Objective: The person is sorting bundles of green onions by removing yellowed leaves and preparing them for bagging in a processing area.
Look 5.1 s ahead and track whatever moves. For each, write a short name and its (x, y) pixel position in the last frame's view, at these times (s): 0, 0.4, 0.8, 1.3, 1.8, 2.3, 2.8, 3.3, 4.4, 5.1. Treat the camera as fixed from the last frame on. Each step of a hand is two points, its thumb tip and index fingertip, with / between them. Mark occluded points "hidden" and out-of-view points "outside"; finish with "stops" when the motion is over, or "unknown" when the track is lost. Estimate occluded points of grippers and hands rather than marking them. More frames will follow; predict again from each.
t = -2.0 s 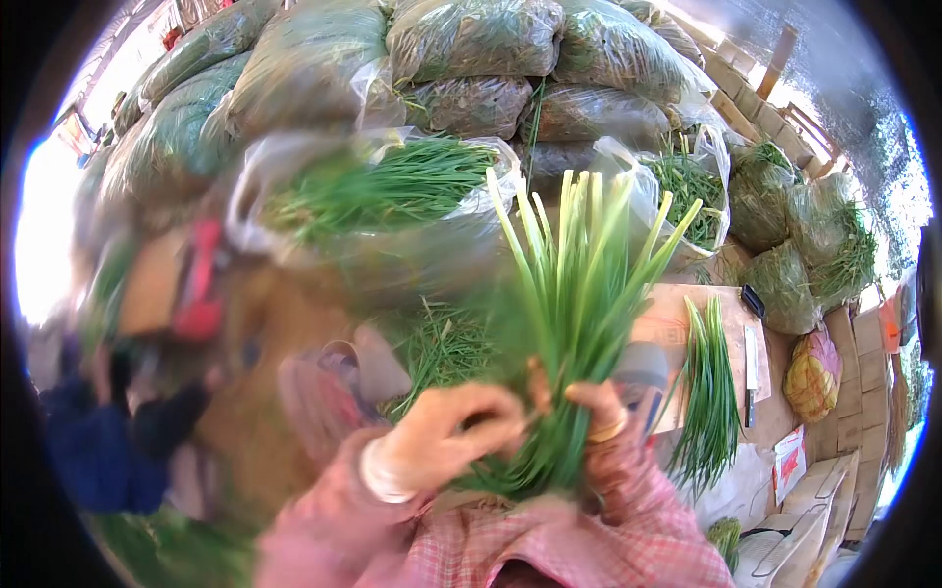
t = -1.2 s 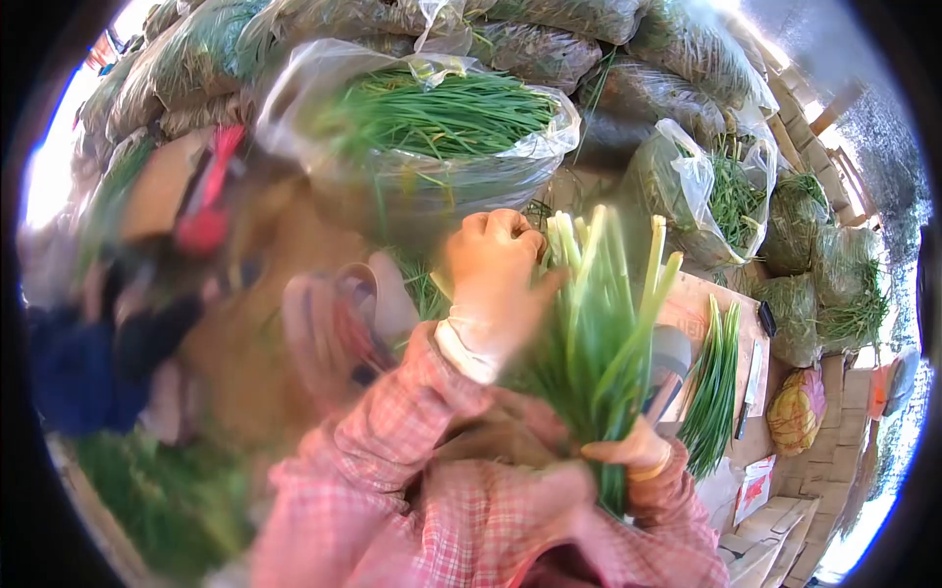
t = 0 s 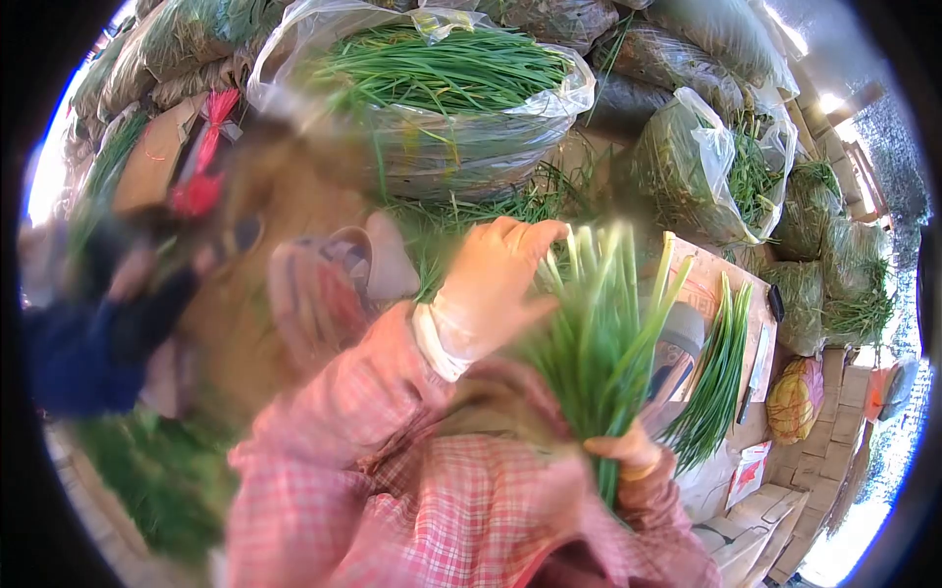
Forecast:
bunch of green onions with clean pale stems: (601, 360) (588, 369) (592, 375) (557, 336) (519, 338) (540, 275) (386, 55) (314, 255) (287, 335) (280, 331)
left hand: (548, 300)/(564, 239) (531, 311)/(531, 299) (387, 182)/(378, 185) (551, 293)/(559, 234) (529, 267)/(539, 248) (504, 84)/(499, 73) (208, 15)/(214, 5) (96, 224)/(95, 230) (137, 338)/(142, 339) (125, 352)/(131, 354)
right hand: (586, 447)/(582, 395) (574, 450)/(571, 403) (586, 456)/(573, 407) (545, 424)/(551, 375) (521, 416)/(531, 360) (555, 290)/(573, 217) (554, 342)/(558, 330) (554, 361)/(556, 340) (384, 286)/(387, 269) (540, 101)/(533, 100)

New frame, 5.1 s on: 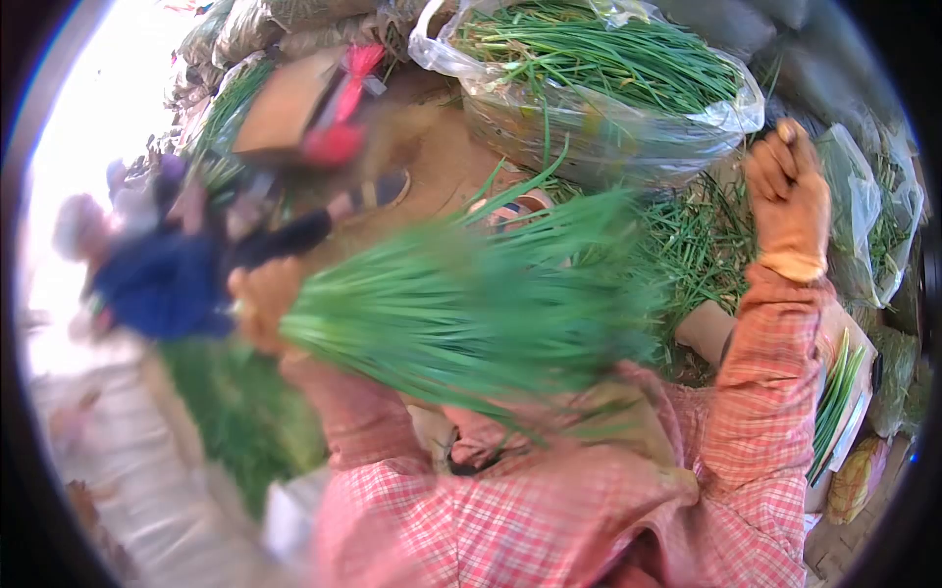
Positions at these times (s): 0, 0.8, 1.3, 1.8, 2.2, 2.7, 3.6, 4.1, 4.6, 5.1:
bunch of green onions with clean pale stems: (456, 309) (463, 311) (422, 304) (442, 303) (448, 98) outside (639, 150) (632, 147) (628, 141) (615, 151)
yellowed green onion leaf: hidden hidden (638, 201) (736, 225) hidden hidden hidden hidden hidden hidden
left hand: (253, 305)/(259, 306) (251, 309)/(251, 302) (259, 312)/(258, 301) (251, 286)/(256, 288) (314, 405)/(297, 414) (704, 261)/(698, 224) (644, 260)/(662, 265) (644, 270)/(652, 270) (627, 293)/(633, 285) (572, 352)/(574, 330)
right hand: (769, 136)/(764, 134) (638, 264)/(641, 259) (732, 183)/(716, 202) (797, 218)/(804, 197) (565, 329)/(440, 309) (692, 139)/(673, 117) (656, 228)/(652, 231) (637, 241)/(640, 225) (626, 272)/(627, 239) (832, 277)/(826, 261)

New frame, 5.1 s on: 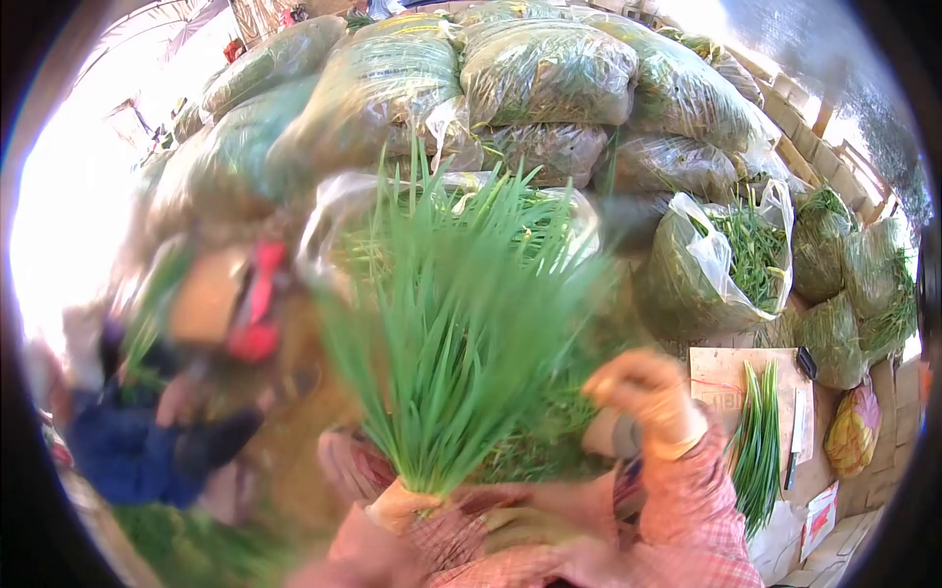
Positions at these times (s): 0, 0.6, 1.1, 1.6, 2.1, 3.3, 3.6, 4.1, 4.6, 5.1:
bunch of green onions with clean pale stems: (445, 345) (412, 406) (410, 412) (412, 416) (423, 424) (417, 442) (416, 439) (413, 434) (407, 436) (362, 439)
left hand: (446, 497)/(448, 481) (395, 555)/(402, 532) (388, 560)/(398, 542) (389, 561)/(396, 547) (389, 558)/(397, 543) (379, 558)/(387, 543) (379, 560)/(387, 549) (381, 557)/(391, 543) (380, 559)/(391, 546) (390, 521)/(392, 507)
right hand: (602, 393)/(596, 383) (519, 428)/(513, 413) (533, 325)/(532, 314) (517, 396)/(507, 387) (610, 337)/(596, 316) (493, 382)/(496, 374) (637, 298)/(642, 296) (514, 348)/(517, 335) (463, 407)/(458, 400) (547, 400)/(547, 396)

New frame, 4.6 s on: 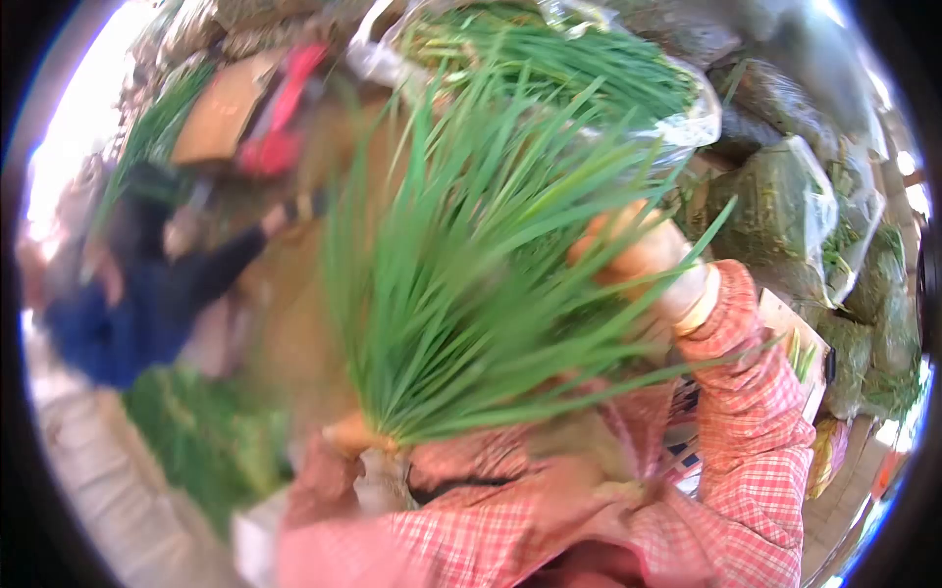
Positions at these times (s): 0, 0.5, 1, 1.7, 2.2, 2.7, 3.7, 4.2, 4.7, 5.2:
bunch of green onions with clean pale stems: (456, 287) (407, 289) (407, 297) (424, 312) (412, 333) (426, 395) (855, 500) (794, 407) (771, 387) hidden
left hand: (396, 449)/(409, 428) (427, 411)/(429, 387) (432, 427)/(434, 409) (392, 455)/(399, 432) (374, 447)/(367, 420) (217, 391)/(243, 349) unknown
right hand: (594, 277)/(584, 264) (707, 303)/(707, 298) (792, 285)/(782, 291) (705, 324)/(707, 307) (691, 320)/(686, 315) (733, 327)/(728, 315) unknown

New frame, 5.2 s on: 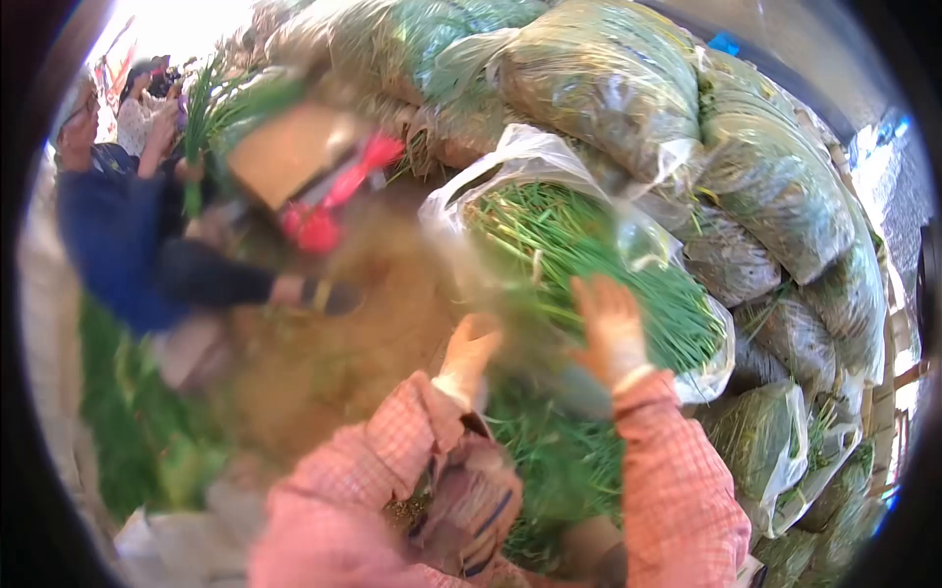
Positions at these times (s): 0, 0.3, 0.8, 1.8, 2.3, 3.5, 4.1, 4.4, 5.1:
bunch of untrimmed green onions with yellowed leaves: (581, 265) (573, 245) (562, 267) (547, 272) (672, 271) (712, 358) (726, 371) (723, 376) (735, 379)
left hand: (506, 334)/(502, 320) (470, 252)/(434, 234) (445, 244)/(444, 230) (456, 216)/(467, 208) (430, 229)/(424, 209) (706, 334)/(727, 286) (568, 318)/(588, 287) (691, 285)/(697, 251) (794, 396)/(809, 365)
right hand: (578, 347)/(587, 279) (515, 245)/(516, 210) (502, 237)/(504, 209) (473, 239)/(470, 207) (625, 214)/(620, 192) (770, 318)/(766, 295) (841, 369)/(849, 337) (842, 377)/(848, 349) (833, 392)/(836, 362)

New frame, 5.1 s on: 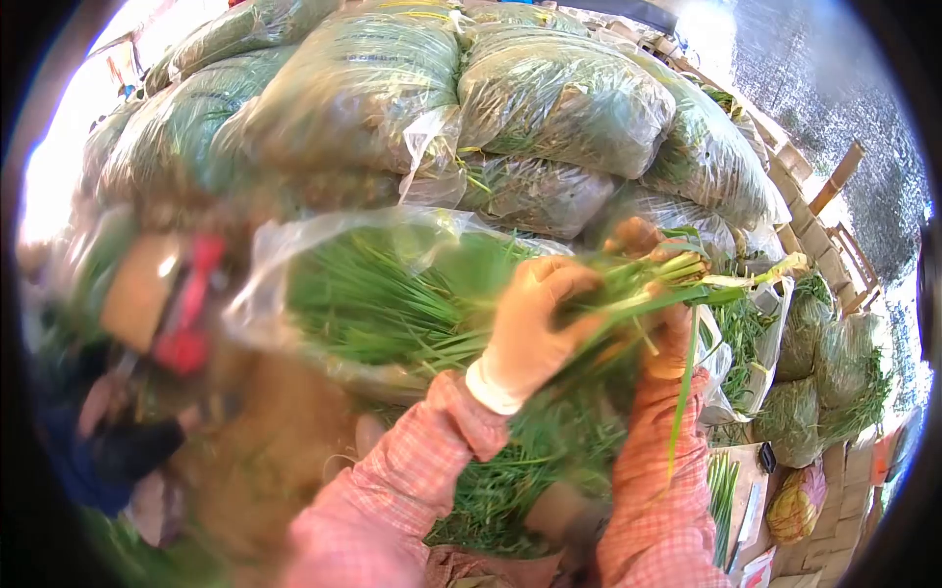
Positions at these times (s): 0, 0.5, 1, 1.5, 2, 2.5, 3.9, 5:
bunch of untrimmed green onions with yellowed leaves: (589, 309) (503, 353) (456, 423) (492, 422) (704, 470) (798, 461) (664, 407) (598, 576)
left hand: (599, 320)/(597, 277) (628, 327)/(632, 302) (456, 315)/(471, 296) (464, 299)/(472, 281) (455, 292)/(459, 271) (546, 517)/(571, 493) (554, 570)/(564, 522) unknown
right hand: (657, 290)/(653, 249) (688, 352)/(690, 320) (527, 524)/(526, 523) (585, 578)/(579, 565) (857, 427)/(864, 402) (861, 514)/(876, 489) (577, 523)/(580, 461) outside

